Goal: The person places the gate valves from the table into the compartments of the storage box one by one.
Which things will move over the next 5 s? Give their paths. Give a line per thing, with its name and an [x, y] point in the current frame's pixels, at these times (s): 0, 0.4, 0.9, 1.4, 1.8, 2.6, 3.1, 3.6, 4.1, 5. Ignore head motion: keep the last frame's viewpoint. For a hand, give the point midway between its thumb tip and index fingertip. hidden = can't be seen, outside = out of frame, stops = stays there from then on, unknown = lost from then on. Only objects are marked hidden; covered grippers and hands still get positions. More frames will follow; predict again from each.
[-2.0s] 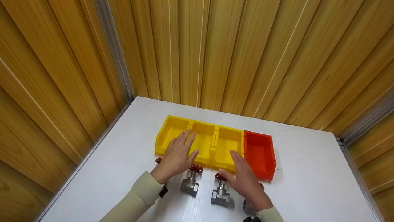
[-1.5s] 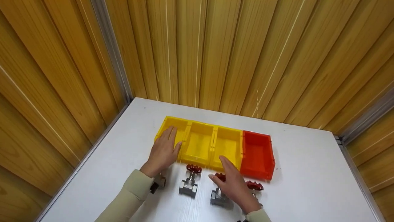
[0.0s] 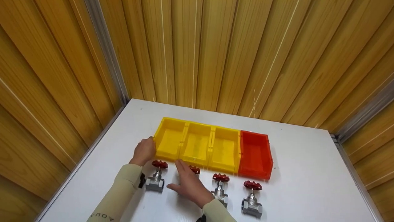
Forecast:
steel gate valve with red handwheel: [157, 177] [157, 177] [157, 177] [152, 175] [151, 174] [151, 174] [153, 172] [154, 166] [156, 159] [159, 151]
right hand: [174, 173] [166, 174] [160, 178] [160, 177] [160, 176] [161, 176] [162, 173] [163, 169] [165, 165] [168, 156]

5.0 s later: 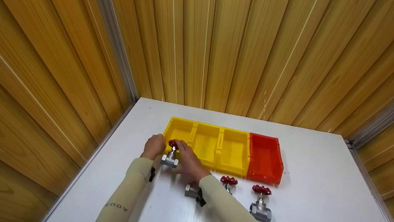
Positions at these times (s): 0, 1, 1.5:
steel gate valve with red handwheel: [172, 154] [175, 146] [176, 143]
right hand: [176, 156] [180, 148] [181, 145]

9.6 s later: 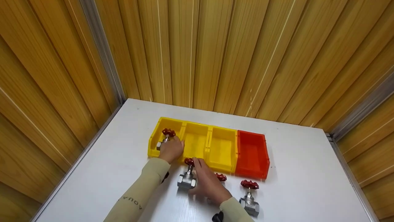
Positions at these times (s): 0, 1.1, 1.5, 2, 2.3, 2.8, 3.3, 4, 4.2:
steel gate valve with red handwheel: [188, 175] [196, 151] [196, 148] [195, 144] [195, 143] [193, 142] [192, 143] stops
right hand: [194, 176] [201, 153] [201, 149] [200, 145] [200, 144] [199, 143] [197, 144] stops

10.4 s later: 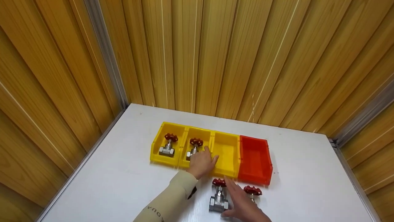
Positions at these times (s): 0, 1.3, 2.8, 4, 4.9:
steel gate valve with red handwheel: [219, 195] [219, 196] [219, 193] [224, 181] [226, 169]
right hand: [223, 195] [223, 196] [225, 194] [229, 183] [231, 171]

